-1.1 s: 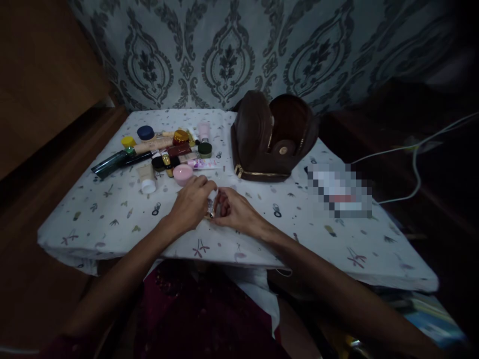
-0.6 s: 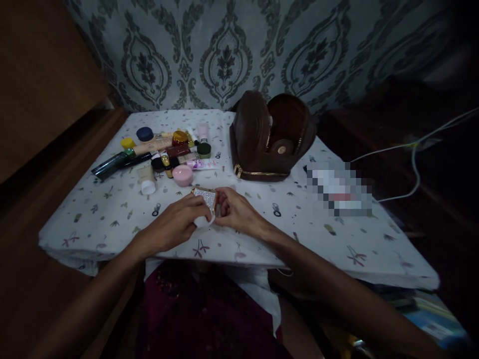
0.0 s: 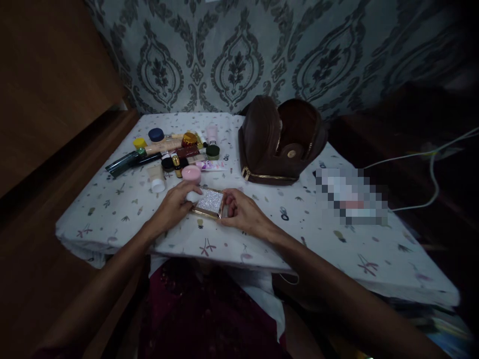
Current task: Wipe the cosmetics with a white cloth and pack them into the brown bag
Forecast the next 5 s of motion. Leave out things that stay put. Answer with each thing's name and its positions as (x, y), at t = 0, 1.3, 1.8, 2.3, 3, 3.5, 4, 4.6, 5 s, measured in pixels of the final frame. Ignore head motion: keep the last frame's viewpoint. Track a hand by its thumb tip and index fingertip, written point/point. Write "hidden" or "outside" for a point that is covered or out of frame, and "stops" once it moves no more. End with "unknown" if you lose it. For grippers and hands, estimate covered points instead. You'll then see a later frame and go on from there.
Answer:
glittery silver and gold case: (209, 202) (209, 199) (218, 188) (253, 150) (282, 117) hidden hidden hidden hidden
left hand: (187, 203)/(202, 194) (187, 200)/(196, 192) (188, 199)/(192, 194) stops
right hand: (218, 221)/(220, 198) (213, 218)/(218, 179) (224, 209)/(227, 171) unknown

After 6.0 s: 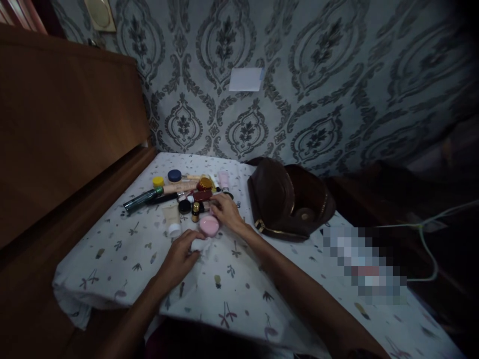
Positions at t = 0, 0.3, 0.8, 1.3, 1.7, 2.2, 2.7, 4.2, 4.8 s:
foundation bottle with black cap: (207, 206) (207, 206) (207, 204) (207, 203) (228, 200) (224, 199) (214, 200) (208, 200) (208, 200)
right hand: (213, 205)/(208, 201) (208, 210)/(202, 202) (207, 210)/(201, 200) (208, 207)/(204, 197) (225, 200)/(228, 198) (218, 199)/(225, 196) (208, 207)/(213, 199) (196, 186)/(196, 187) (193, 204)/(192, 196)

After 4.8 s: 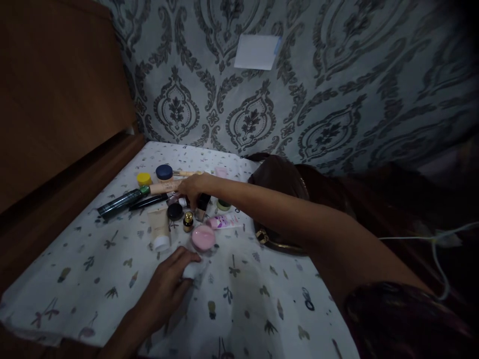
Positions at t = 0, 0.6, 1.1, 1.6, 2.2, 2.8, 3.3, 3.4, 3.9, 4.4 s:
white cloth: (194, 269) (192, 269) (180, 257) (193, 258) (212, 268) (210, 267) (214, 265) (214, 265) (217, 271) (212, 272)
dark red bottle with white cap: (190, 200) (215, 166) (225, 260) (226, 269) (228, 269) (232, 270) (232, 276) (233, 276) (236, 274) (234, 271)
left hand: (184, 278)/(201, 263) (184, 277)/(201, 263) (184, 261)/(182, 251) (196, 264)/(198, 252) (209, 269)/(221, 265) (202, 273)/(220, 265) (208, 270)/(225, 258) (208, 270)/(225, 257) (209, 278)/(227, 266) (204, 279)/(221, 268)
right hand: (185, 208)/(184, 198) (208, 175)/(215, 164) (222, 272)/(217, 243) (226, 275)/(222, 243) (228, 269)/(226, 250) (232, 268)/(233, 254) (234, 274)/(230, 258) (235, 275)/(232, 259) (234, 268)/(228, 254) (233, 263)/(234, 252)

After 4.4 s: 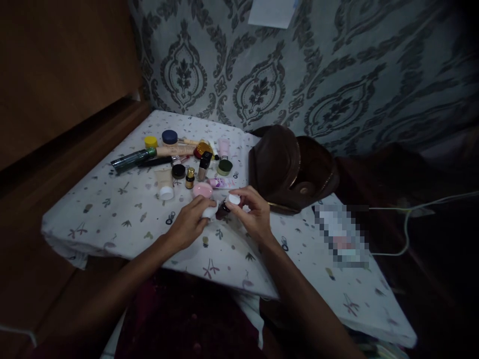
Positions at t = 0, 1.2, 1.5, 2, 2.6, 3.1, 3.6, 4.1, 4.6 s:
white cloth: (209, 212) (240, 228) (230, 220) (211, 220) (226, 217) (218, 215) (227, 217) (226, 218) (228, 225)
dark red bottle with white cap: (227, 207) (221, 217) (231, 224) (226, 220) (222, 215) (230, 221) (230, 219) (232, 223) (233, 226)
left hand: (202, 218)/(217, 209) (232, 237)/(247, 227) (221, 224)/(229, 220) (204, 226)/(217, 211) (216, 242)/(234, 227) (206, 233)/(229, 215) (215, 236)/(235, 222) (210, 226)/(230, 212) (212, 228)/(234, 217)
right hand: (227, 202)/(229, 195) (237, 226)/(238, 215) (236, 229)/(238, 215) (237, 228)/(236, 220) (239, 226)/(238, 220) (239, 231)/(235, 220) (238, 224)/(235, 218) (235, 226)/(233, 219) (234, 233)/(230, 221)

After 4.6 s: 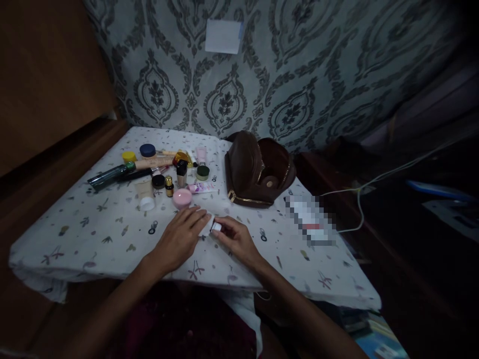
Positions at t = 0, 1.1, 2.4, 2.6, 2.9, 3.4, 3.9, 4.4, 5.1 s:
white cloth: (207, 224) (189, 221) (200, 220) (201, 216) (200, 217) (200, 218) (201, 211) (191, 223) (191, 212)
dark red bottle with white cap: (212, 225) (204, 222) (207, 214) (209, 216) (207, 213) (209, 209) (215, 208) (205, 208) (196, 230)
left hand: (193, 230)/(211, 216) (183, 232)/(194, 213) (193, 231)/(204, 207) (189, 228)/(200, 205) (189, 232)/(198, 206) (185, 236)/(197, 208) (199, 222)/(195, 200) (197, 213)/(204, 211) (189, 220)/(198, 206)
right hand: (213, 231)/(210, 221) (211, 232)/(208, 214) (205, 211)/(202, 208) (207, 212)/(203, 206) (203, 209)/(206, 207) (202, 207)/(211, 204) (211, 208)/(214, 199) (206, 212)/(209, 201) (194, 225)/(192, 222)

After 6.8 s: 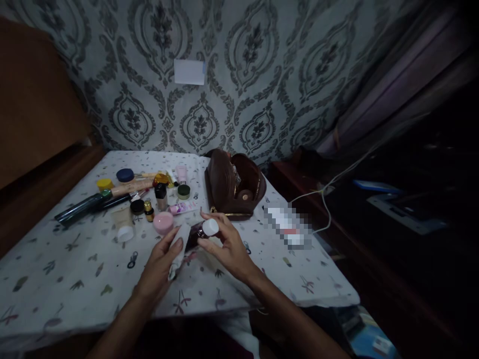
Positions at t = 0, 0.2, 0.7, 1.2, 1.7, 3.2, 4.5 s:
white cloth: (179, 249) (186, 235) (232, 218) (239, 220) (237, 227) (237, 222) (237, 223)
dark red bottle with white cap: (198, 233) (207, 223) (255, 175) (258, 171) (252, 185) hidden hidden
left hand: (183, 237)/(184, 228) (192, 229)/(190, 214) (234, 210)/(237, 201) (244, 216)/(249, 205) (238, 224)/(244, 208) stops
right hand: (198, 241)/(197, 217) (208, 227)/(209, 210) (270, 164)/(270, 166) (258, 165)/(263, 167) (253, 184)/(256, 182) (252, 195)/(246, 190) (253, 195)/(246, 189)

